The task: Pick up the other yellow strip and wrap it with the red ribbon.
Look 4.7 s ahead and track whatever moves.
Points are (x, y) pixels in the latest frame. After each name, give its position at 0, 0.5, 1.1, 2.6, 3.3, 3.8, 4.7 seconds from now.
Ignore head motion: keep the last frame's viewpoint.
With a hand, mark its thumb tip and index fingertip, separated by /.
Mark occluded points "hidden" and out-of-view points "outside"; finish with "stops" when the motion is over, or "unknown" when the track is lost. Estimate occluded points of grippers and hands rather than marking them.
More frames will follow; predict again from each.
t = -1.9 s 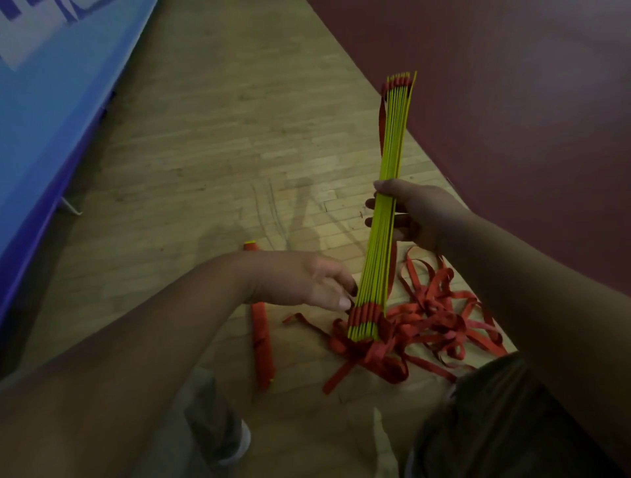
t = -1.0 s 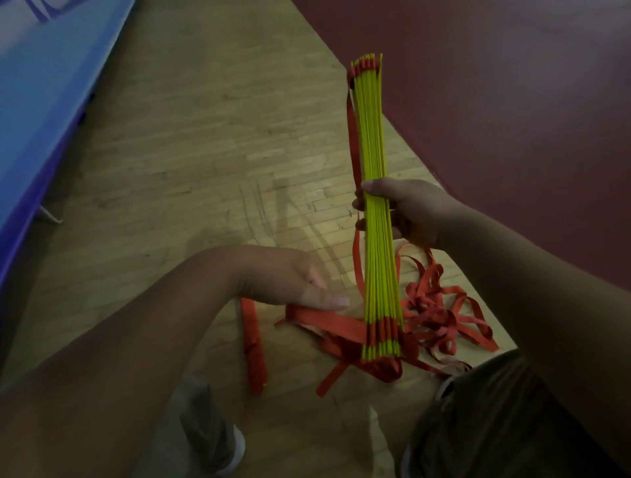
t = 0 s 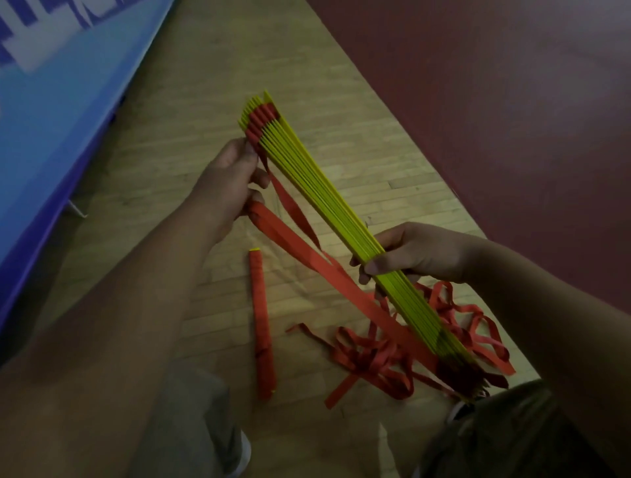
bundle of yellow strips: (357, 239) (371, 238) (390, 226) (384, 275) (369, 301) (373, 295) (365, 278)
long red ribbon: (365, 320) (369, 322) (362, 320) (349, 307) (334, 320) (342, 316) (340, 322)
left hand: (250, 141)/(268, 148) (265, 165)/(269, 169) (257, 255)/(261, 233) (286, 190)/(283, 177) (286, 195)/(284, 188) (288, 194)/(284, 185) (272, 188)/(268, 180)
right hand: (370, 267)/(362, 272) (374, 257)/(373, 257) (389, 242)/(402, 243) (365, 272)/(385, 277) (356, 301)/(364, 298) (354, 292)/(351, 276) (359, 251)/(343, 249)

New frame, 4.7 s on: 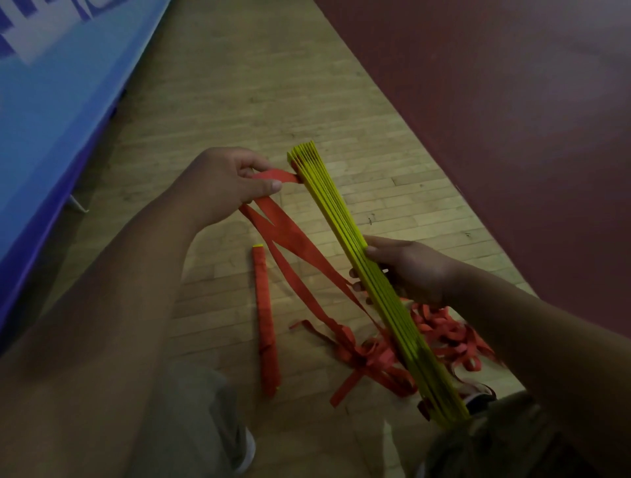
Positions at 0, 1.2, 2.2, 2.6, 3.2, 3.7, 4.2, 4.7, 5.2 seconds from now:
bundle of yellow strips: (373, 276) (386, 271) (397, 251) (397, 249) (398, 253) (396, 253) (392, 253) (396, 254) (399, 253)
long red ribbon: (350, 320) (356, 315) (359, 314) (360, 316) (362, 316) (365, 318) (366, 321) (368, 322) (371, 323)
left hand: (281, 184)/(277, 175) (282, 232)/(263, 215) (262, 230)/(245, 215) (275, 218)/(276, 209) (283, 207)/(273, 203) (279, 208)/(282, 205) (275, 221)/(282, 213) (285, 224)/(290, 215) (283, 217)/(289, 212)
right hand: (368, 248)/(351, 246) (369, 254)/(362, 254) (384, 242)/(383, 240) (385, 244)/(384, 241) (382, 245)/(383, 243) (381, 245)/(382, 242) (376, 248)/(379, 246) (382, 249)/(384, 247) (384, 247)/(387, 245)

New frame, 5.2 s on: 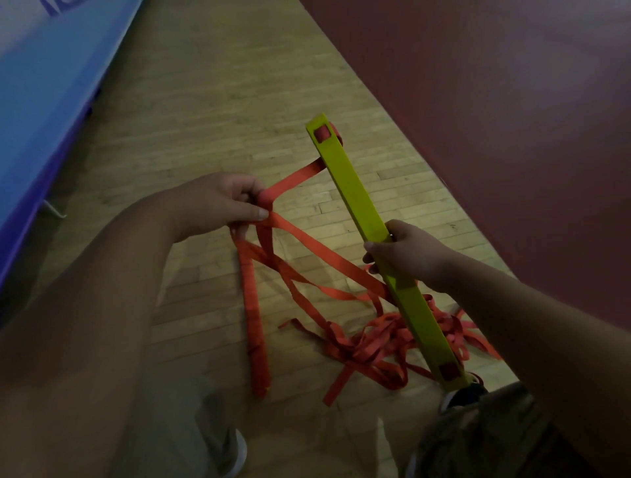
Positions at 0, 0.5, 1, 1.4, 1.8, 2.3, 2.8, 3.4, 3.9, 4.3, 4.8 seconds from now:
bundle of yellow strips: (382, 248) (380, 255) (375, 263) (378, 272) (375, 279) (376, 290) (374, 295) (362, 291) (361, 279) (354, 294) (356, 295)
long red ribbon: (355, 320) (351, 320) (348, 316) (344, 318) (339, 318) (339, 319) (338, 324) (334, 325) stops
left hand: (262, 216)/(267, 211) (258, 217)/(253, 223) (266, 216)/(236, 215) (267, 195)/(254, 188) (240, 176)/(235, 182) (241, 163)/(236, 175) (264, 174)/(266, 167) (261, 170)/(262, 164) (254, 163)/(255, 158) (249, 164)/(250, 159) (267, 166)/(266, 161)
right hand: (367, 243)/(369, 241) (364, 250)/(371, 244) (362, 264)/(375, 250) (364, 276)/(370, 253) (360, 284)/(357, 272) (358, 283)/(357, 277) (356, 277)/(359, 279) (342, 290)/(355, 287) (334, 267)/(349, 274) (328, 286)/(332, 275) (328, 287)/(340, 286)

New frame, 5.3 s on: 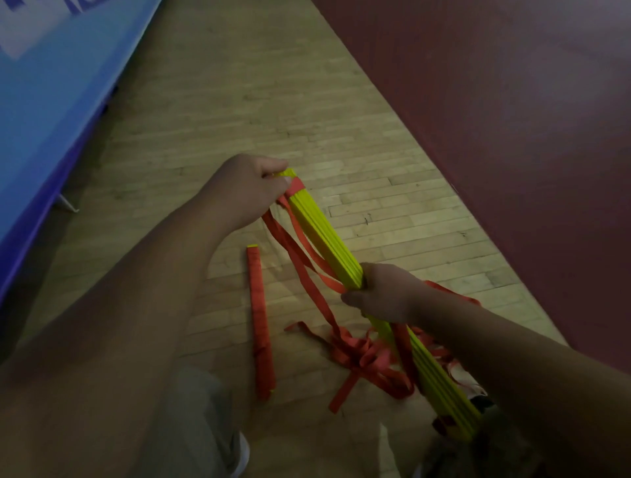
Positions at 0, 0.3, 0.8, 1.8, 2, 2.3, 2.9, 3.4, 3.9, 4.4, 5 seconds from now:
bundle of yellow strips: (367, 296) (363, 299) (350, 290) (353, 283) (355, 286) (355, 279) (371, 284) (361, 277) (345, 274) (340, 281) (348, 271)
left hand: (287, 175)/(287, 158) (277, 180)/(279, 169) (275, 164)/(275, 158) (274, 165)/(276, 183) (271, 160)/(274, 182) (273, 162)/(259, 201) (280, 195)/(277, 207) (292, 192)/(287, 218) (289, 162)/(268, 207) (279, 162)/(274, 183) (272, 170)/(270, 188)
right hand: (342, 294)/(350, 288) (336, 278)/(340, 287) (335, 278)/(348, 297) (338, 283)/(337, 291) (340, 284)/(340, 287) (335, 281)/(345, 275) (341, 271)/(357, 268) (333, 270)/(353, 259) (320, 274)/(332, 247) (323, 275)/(323, 274) (337, 275)/(340, 270)

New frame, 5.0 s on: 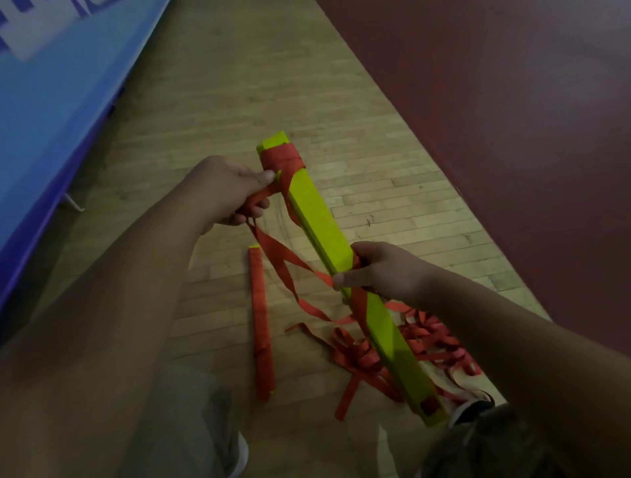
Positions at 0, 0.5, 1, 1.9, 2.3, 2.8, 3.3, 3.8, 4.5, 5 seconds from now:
bundle of yellow strips: (347, 273) (349, 279) (341, 282) (344, 278) (342, 276) (339, 275) (349, 262) (377, 88) hidden hidden
long red ribbon: (345, 337) (346, 342) (348, 342) (346, 343) (349, 346) (346, 347) (352, 347) (360, 207) hidden hidden
left hand: (272, 171)/(270, 190) (288, 170)/(284, 207) (279, 161)/(281, 186) (273, 174)/(277, 193) (302, 170)/(289, 197) (292, 156)/(285, 184) (279, 138)/(283, 181) outside unknown
right hand: (336, 277)/(339, 272) (339, 281)/(339, 252) (322, 285)/(323, 278) (319, 280)/(329, 265) (323, 280)/(339, 265) (320, 269)/(323, 265) (335, 258)/(335, 256) (348, 73)/(352, 59) unknown

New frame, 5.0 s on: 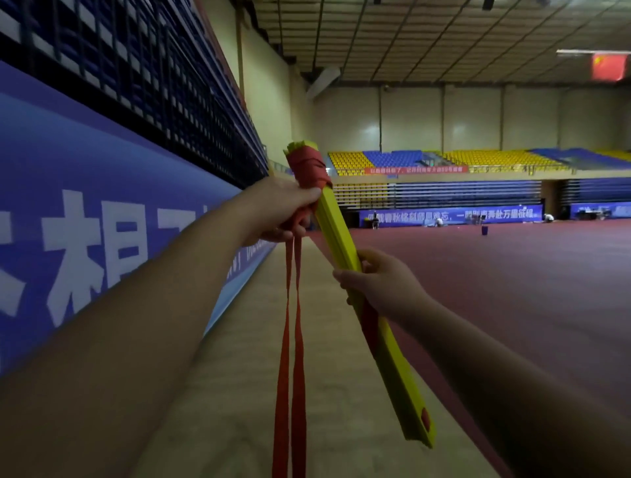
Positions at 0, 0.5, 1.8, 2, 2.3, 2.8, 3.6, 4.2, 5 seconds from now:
bundle of yellow strips: (357, 288) (372, 407) outside outside outside outside outside outside outside
long red ribbon: (292, 355) outside outside outside outside outside outside outside outside
left hand: (318, 189)/(313, 209) (326, 336)/(328, 328) (331, 443)/(340, 447) (330, 449)/(338, 457) (338, 438)/(333, 453) (339, 430)/(337, 436) (317, 429)/(320, 437) (313, 449)/(320, 457) (329, 422)/(324, 447)
right hand: (332, 270)/(340, 260) (350, 392)/(364, 390) outside outside outside outside outside outside outside

